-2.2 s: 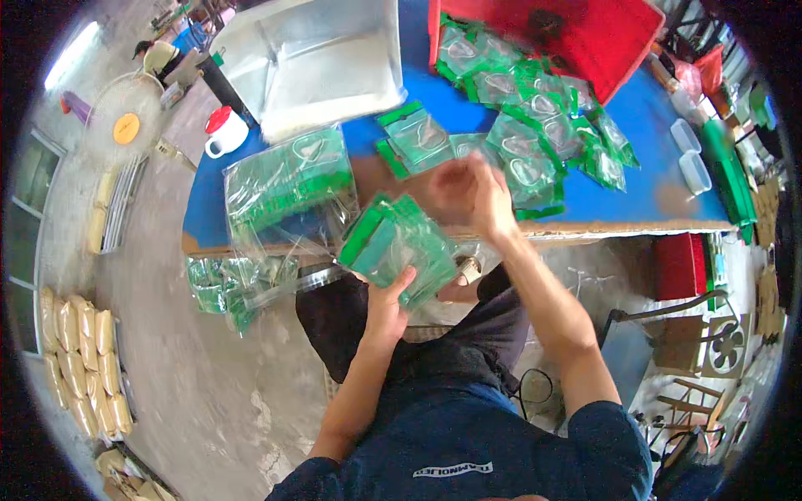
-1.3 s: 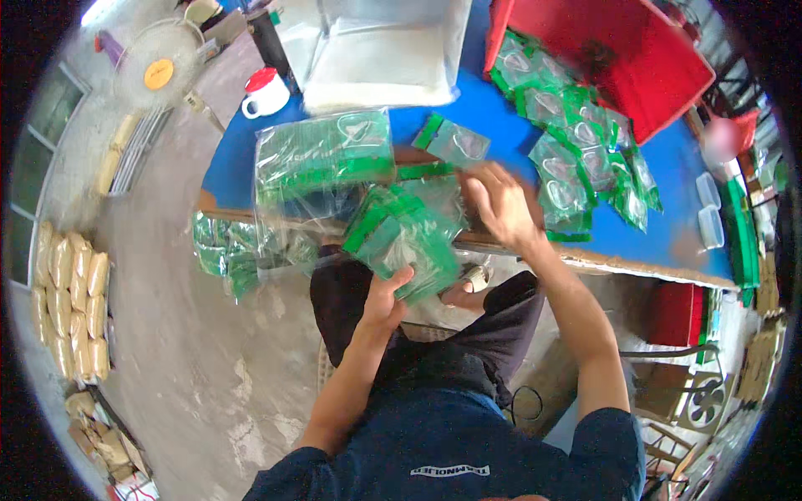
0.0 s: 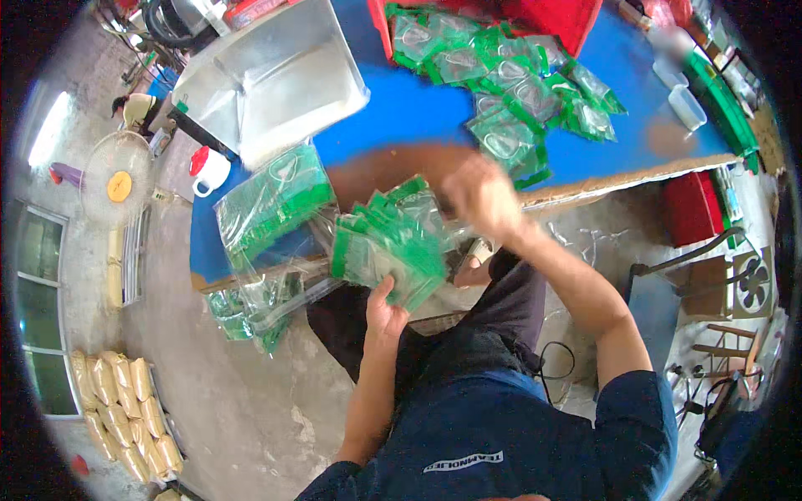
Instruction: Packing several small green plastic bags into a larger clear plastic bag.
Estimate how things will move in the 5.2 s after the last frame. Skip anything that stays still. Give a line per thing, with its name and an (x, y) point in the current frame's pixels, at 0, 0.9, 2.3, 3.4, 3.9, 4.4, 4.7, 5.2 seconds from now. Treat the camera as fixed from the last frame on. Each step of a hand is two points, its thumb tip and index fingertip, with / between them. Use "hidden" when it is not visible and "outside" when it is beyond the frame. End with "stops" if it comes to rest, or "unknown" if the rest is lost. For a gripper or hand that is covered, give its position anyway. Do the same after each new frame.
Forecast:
stack of small green plastic bags: (388, 248) (388, 245) (395, 228) (398, 160) (403, 153) (392, 162) (369, 166) (384, 171)
small green plastic bag: (530, 170) (530, 170) (481, 116) hidden hidden hidden hidden hidden
left hand: (386, 279)/(392, 260) (385, 281)/(388, 259) (390, 263)/(388, 243) (414, 188)/(361, 136) (422, 193)/(361, 133) (416, 193)/(393, 155) (361, 172)/(377, 161) (360, 176)/(387, 161)
right hand: (448, 198)/(449, 180) (462, 144)/(474, 127) (467, 128)/(477, 125) (412, 203)/(414, 135) (412, 199)/(423, 131) (417, 206)/(423, 142) (379, 164)/(406, 118) (388, 163)/(435, 90)

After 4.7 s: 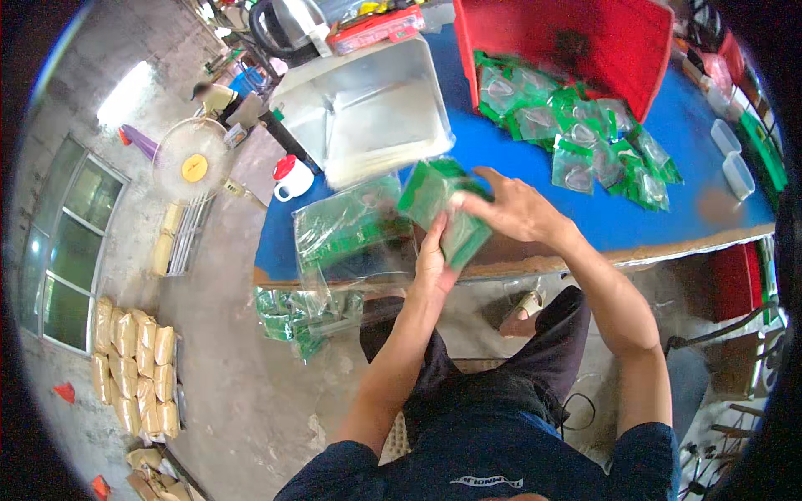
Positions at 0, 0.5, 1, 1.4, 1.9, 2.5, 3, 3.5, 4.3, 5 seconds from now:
stack of small green plastic bags: (445, 208) (457, 215) (468, 211) (453, 192) (478, 205) (465, 282) (483, 332) (518, 205) (468, 287) (438, 246)
left hand: (436, 211)/(451, 204) (435, 216)/(461, 205) (447, 218)/(474, 208) (474, 219)/(456, 191) (490, 245)/(459, 185) (460, 319)/(464, 270) (465, 335)/(441, 279) (361, 294)/(344, 260) (404, 243)/(399, 236) (398, 234)/(393, 229)
right hand: (457, 209)/(484, 169) (467, 211)/(515, 147) (463, 260)/(493, 164) (478, 241)/(494, 160) (484, 247)/(500, 187) (506, 259)/(457, 306) (493, 361)/(503, 285) (518, 233)/(560, 189) (480, 287)/(460, 264) (430, 243)/(429, 231)

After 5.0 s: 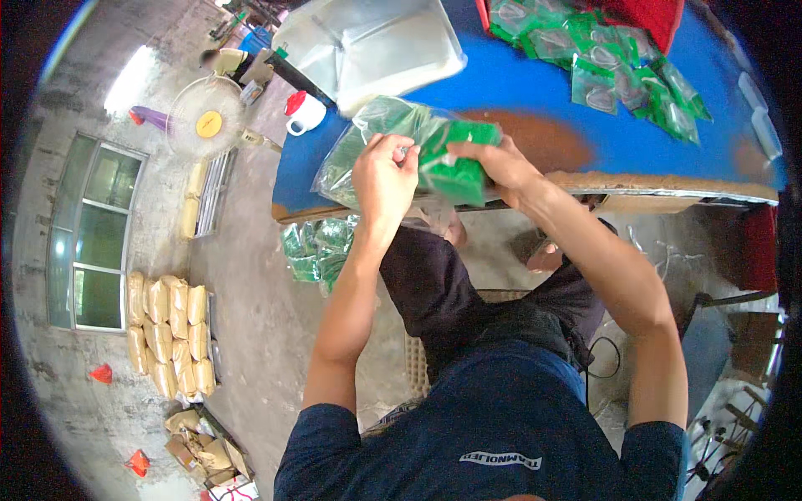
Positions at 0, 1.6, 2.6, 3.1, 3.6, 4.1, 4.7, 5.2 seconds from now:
large clear plastic bag of green packets: (380, 150) (446, 152) (447, 141) (449, 143) (439, 143) (448, 142) (461, 150) (461, 153)
thin adhesive backing strip: hidden hidden hidden hidden (416, 259) (462, 272) (577, 282) (642, 323)
left hand: (413, 149)/(408, 143) (390, 148)/(394, 130) (366, 145)/(360, 116) (431, 250)/(419, 246) (408, 264)/(405, 259) (414, 143)/(384, 131) (391, 155)/(372, 133) (372, 211)/(376, 196)
right hand: (446, 154)/(447, 145) (451, 144)/(477, 115) (450, 219)/(440, 200) (434, 221)/(414, 199) (419, 258)/(414, 245) (472, 278)/(469, 272) (591, 248)/(599, 239) (683, 311)/(691, 313)

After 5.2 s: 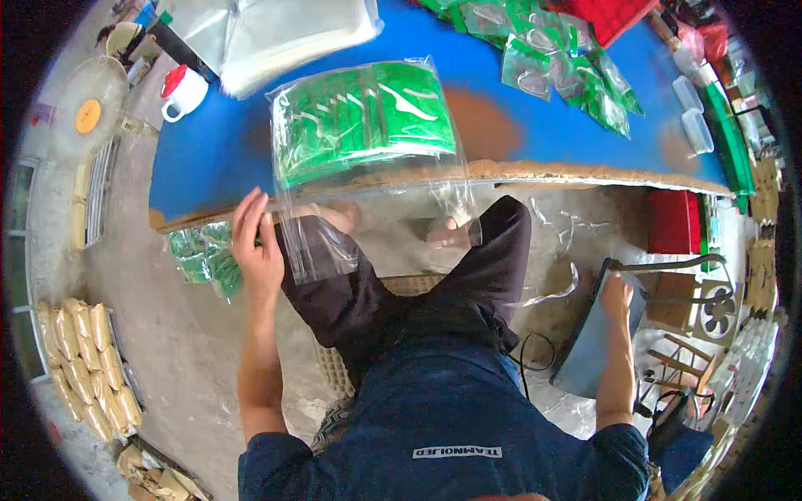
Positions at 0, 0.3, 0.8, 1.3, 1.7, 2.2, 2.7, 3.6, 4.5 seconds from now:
large clear plastic bag of green packets: (365, 135) (362, 136) (350, 119) (335, 93) (344, 95) (357, 142) (360, 154) (363, 204) hidden
left hand: (261, 213)/(264, 194) (280, 236)/(292, 225) (224, 166)/(235, 156) (170, 77)/(190, 72) (181, 70)/(195, 63) (226, 163)/(243, 176) (235, 173)/(226, 184) (282, 234)/(297, 220) (222, 263)/(231, 256)
right hand: (600, 280)/(608, 281) (490, 204)/(482, 184) (470, 97)/(466, 98) outside outside (457, 100)/(458, 129) (469, 105)/(479, 105) (349, 161)/(358, 136) outside

